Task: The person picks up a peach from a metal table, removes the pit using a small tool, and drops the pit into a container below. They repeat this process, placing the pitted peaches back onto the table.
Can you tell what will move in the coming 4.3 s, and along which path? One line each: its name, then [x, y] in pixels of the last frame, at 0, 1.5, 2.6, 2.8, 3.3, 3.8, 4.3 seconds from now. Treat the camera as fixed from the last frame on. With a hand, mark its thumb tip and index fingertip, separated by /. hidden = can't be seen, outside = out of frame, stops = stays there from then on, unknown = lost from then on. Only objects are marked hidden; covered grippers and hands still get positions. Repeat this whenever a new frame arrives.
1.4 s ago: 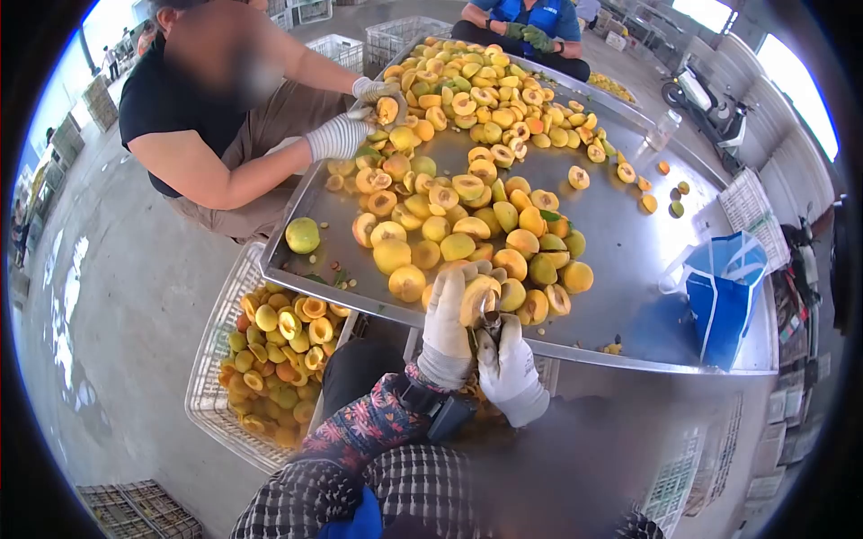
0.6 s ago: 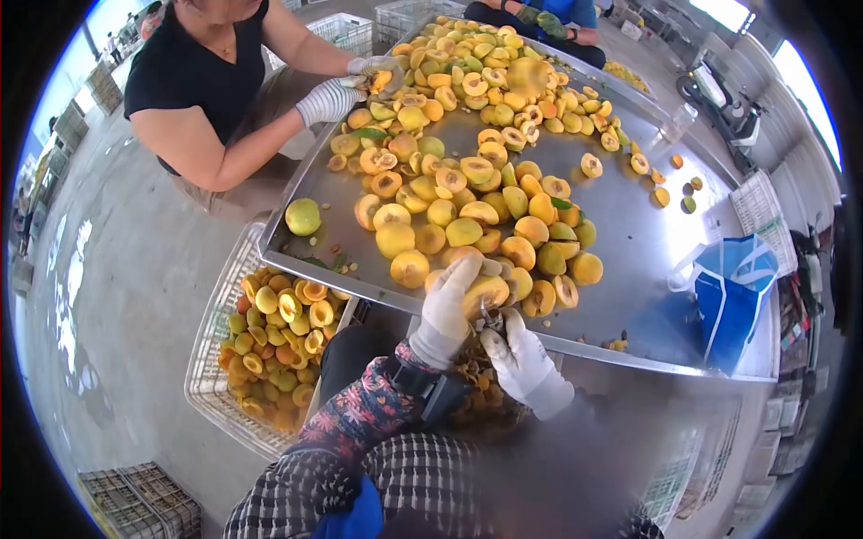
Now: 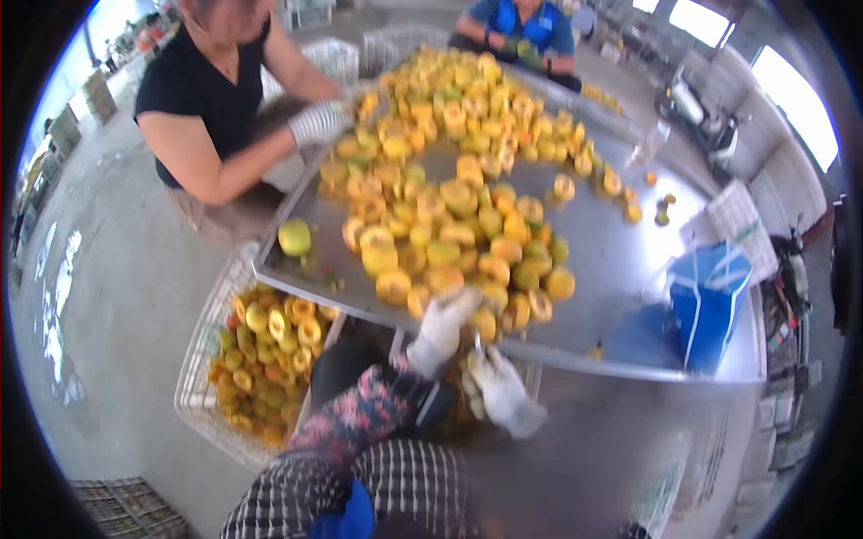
small metal pitting tool: [477, 348] [499, 411] [481, 321] [476, 330] [467, 337] [467, 340] hidden
yellow peach half: [480, 323] [445, 328] hidden hidden hidden hidden hidden
yellow peach half: [394, 286] [394, 286] [439, 288] [457, 302] [458, 313] [460, 315] hidden
left hand: [473, 294]/[487, 302] [437, 289]/[452, 291] [431, 284]/[441, 257] [444, 272]/[461, 259] [441, 277]/[463, 278] [455, 282]/[471, 292] [456, 280]/[472, 288]
right hand: [478, 354]/[465, 364] [502, 427]/[508, 400] [473, 351]/[478, 329] [472, 346]/[478, 323] [464, 353]/[473, 331] [460, 360]/[467, 330] [460, 346]/[471, 340]

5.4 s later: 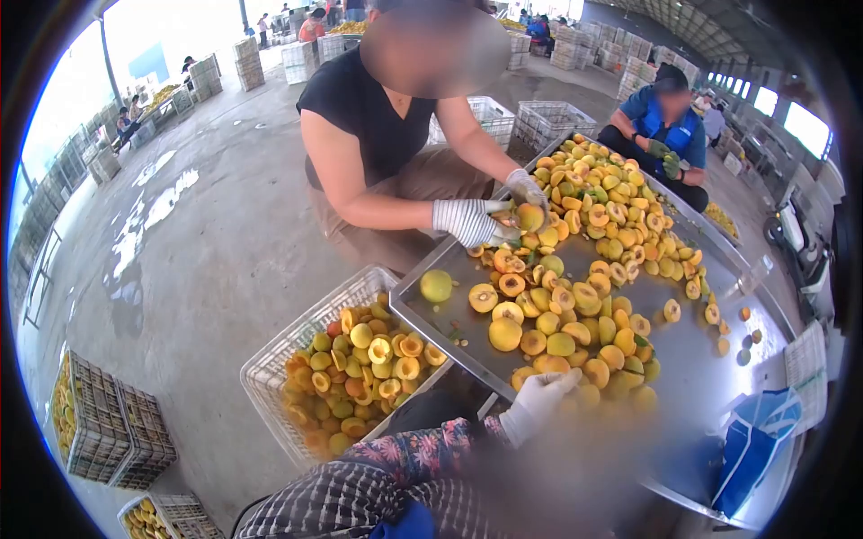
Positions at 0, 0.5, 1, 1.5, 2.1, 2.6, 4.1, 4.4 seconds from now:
small metal pitting tool: hidden hidden [562, 479] [544, 485] [581, 412] [560, 406] [543, 506] [547, 489]
yellow peach half: hidden [529, 381] [529, 381] [529, 381] [566, 384] [560, 386] hidden hidden
yellow peach half: hidden hidden hidden hidden hidden hidden [560, 380] [568, 352]
left hand: [574, 373]/[576, 394] [581, 392]/[582, 416] [578, 393]/[586, 408] [536, 380]/[519, 355] [561, 351]/[578, 356] [556, 356]/[574, 368] [509, 364]/[506, 336] [580, 389]/[580, 366]
right hand: [540, 442]/[550, 434] [543, 465]/[548, 453] [561, 495]/[547, 490] [543, 502]/[553, 479] [567, 435]/[583, 421] [550, 425]/[565, 414] [540, 521]/[550, 505] [541, 504]/[553, 485]

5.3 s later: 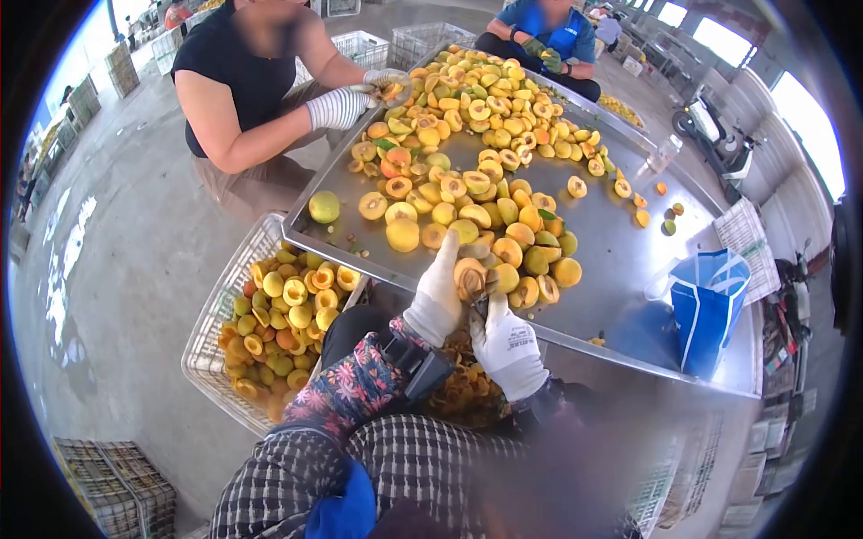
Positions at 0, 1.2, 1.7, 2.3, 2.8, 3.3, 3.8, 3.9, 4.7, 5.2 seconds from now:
small metal pitting tool: [480, 300] [498, 342] [497, 384] [500, 323] [497, 291] [490, 305] [484, 303] [479, 305] [488, 311] [517, 384]
yellow peach half: [469, 278] [494, 303] hidden hidden hidden hidden hidden hidden hidden hidden
yellow peach half: hidden [464, 258] [464, 258] [464, 239] [482, 273] [478, 281] [473, 283] [475, 280] [486, 293] [423, 289]
left hand: [449, 232]/[480, 248] [495, 256]/[511, 284] [408, 242]/[394, 222] [470, 237]/[470, 220] [469, 241]/[497, 236] [468, 235]/[493, 255] [470, 241]/[491, 265] [467, 237]/[488, 266] [480, 247]/[496, 276] [436, 293]/[425, 284]
right hand: [474, 316]/[490, 299] [505, 354]/[493, 365] [499, 400]/[503, 378] [496, 343]/[500, 320] [494, 309]/[503, 294] [488, 322]/[500, 304] [481, 324]/[486, 295] [473, 322]/[476, 297] [492, 323]/[476, 335] [516, 398]/[526, 391]

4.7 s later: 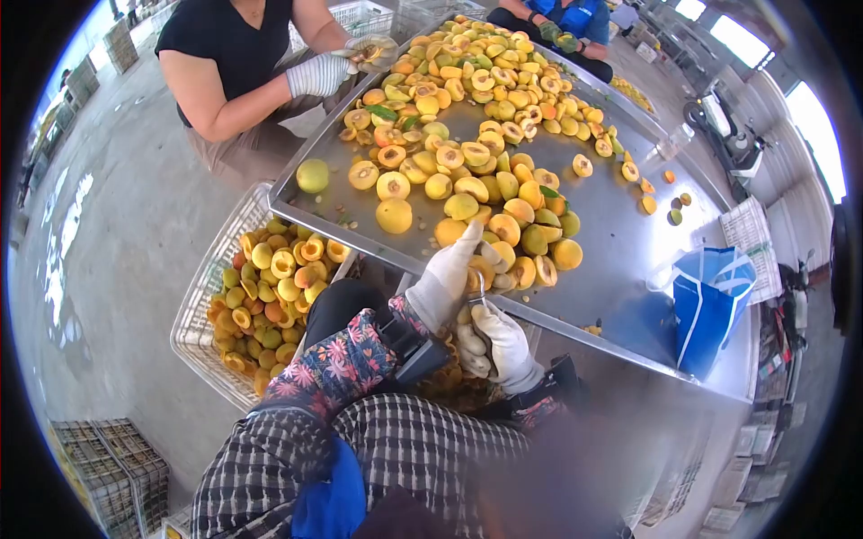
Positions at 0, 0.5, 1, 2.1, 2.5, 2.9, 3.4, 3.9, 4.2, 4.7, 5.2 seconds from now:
small metal pitting tool: [477, 294] [506, 371] [469, 346] [453, 257] [460, 257] [446, 246] [451, 262] hidden hidden hidden [503, 255]
yellow peach half: [477, 274] [409, 267] hidden hidden hidden hidden hidden hidden hidden hidden hidden
yellow peach half: [394, 216] [394, 216] hidden [448, 228] [449, 226] [442, 216] [448, 226] [451, 246] hidden hidden hidden
yellow peach half: [392, 186] [392, 186] [392, 186] [392, 186] [392, 186] [392, 186] [392, 186] [392, 186] [392, 186] [422, 198] [466, 217]
left hand: [473, 223]/[489, 256] [422, 271]/[412, 261] [417, 223]/[401, 192] [434, 197]/[456, 208] [435, 193]/[458, 208] [430, 183]/[452, 201] [435, 189]/[458, 204] [454, 218]/[467, 237] [346, 203]/[333, 180] [407, 195]/[402, 170] [456, 177]/[475, 186]
right hand: [481, 307]/[463, 319] [504, 387]/[516, 379] [474, 367]/[485, 353] [450, 275]/[460, 254] [457, 268]/[465, 249] [445, 255]/[436, 274] [448, 275]/[436, 289] [482, 364]/[490, 360] [486, 361]/[494, 364] [482, 357]/[491, 356] [498, 275]/[505, 263]

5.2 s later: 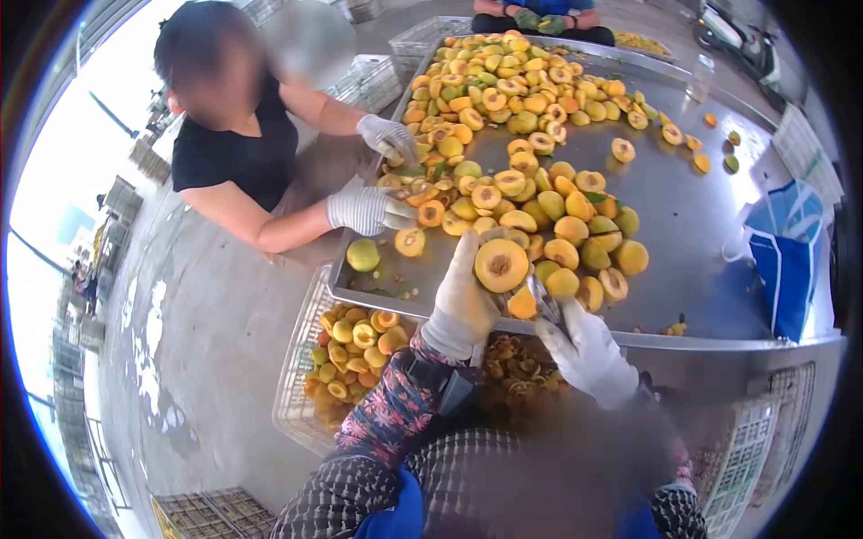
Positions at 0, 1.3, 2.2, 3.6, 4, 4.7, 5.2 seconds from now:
small metal pitting tool: [542, 299] [533, 316] [537, 336] [562, 401] [570, 401] [553, 376] [521, 284]
yellow peach half: [500, 265] [520, 295] [533, 314] hidden hidden hidden hidden
orange-yellow peach piece: [523, 303] [523, 303] [523, 303] [523, 303] [453, 280] [382, 279] [382, 279]
left hand: [472, 235]/[498, 233] [503, 257]/[524, 265] [522, 266]/[543, 294] [509, 301]/[499, 270] [464, 280]/[449, 260] [505, 260]/[495, 240] [479, 252]/[499, 238]
right hand: [540, 323]/[547, 306] [531, 332]/[538, 310] [537, 351]/[532, 368] [566, 419]/[569, 390] [570, 417]/[573, 391] [555, 393]/[559, 369] [516, 306]/[532, 296]

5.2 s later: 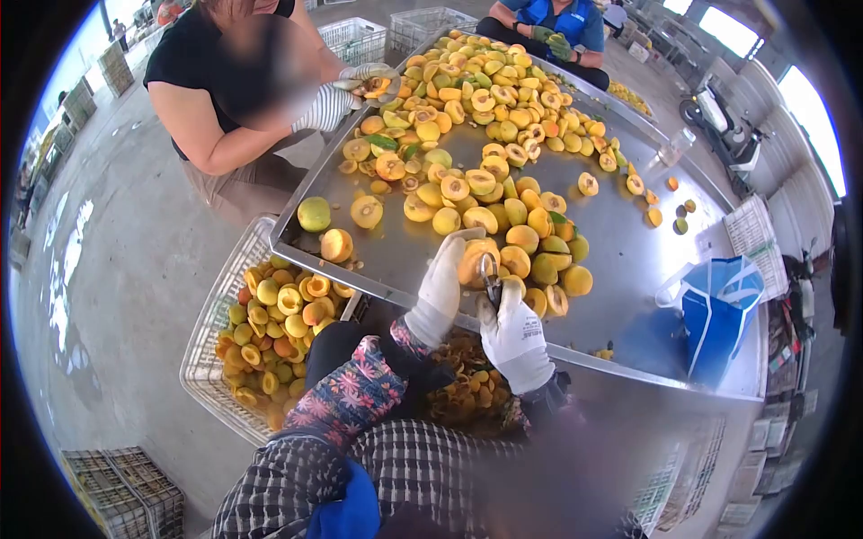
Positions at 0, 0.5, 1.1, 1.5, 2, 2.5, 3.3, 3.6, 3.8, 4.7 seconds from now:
small metal pitting tool: [491, 283] [478, 290] [475, 309] [498, 348] [496, 403] [507, 367] [473, 317] [487, 292] [470, 302] [471, 328]
yellow peach half: [477, 263] [471, 256] [475, 283] [491, 309] hidden hidden hidden hidden hidden hidden
yellow peach half: [446, 221] [446, 221] [446, 221] [446, 221] [446, 221] [457, 246] [468, 290] [466, 269] [463, 281] [473, 302]
left hand: [459, 241]/[478, 234] [446, 238]/[472, 239] [455, 231]/[488, 264] [485, 255]/[505, 282] [431, 264]/[421, 227] [462, 220]/[477, 225] [449, 238]/[479, 264] [435, 238]/[470, 235] [448, 238]/[474, 258] [477, 259]/[490, 289]
right hand: [482, 303]/[499, 297] [468, 313]/[481, 305] [471, 328]/[466, 333] [503, 360]/[489, 374] [497, 420]/[498, 389] [506, 389]/[511, 362] [469, 334]/[485, 311] [477, 313]/[483, 307] [472, 321]/[483, 305] [469, 335]/[458, 346]

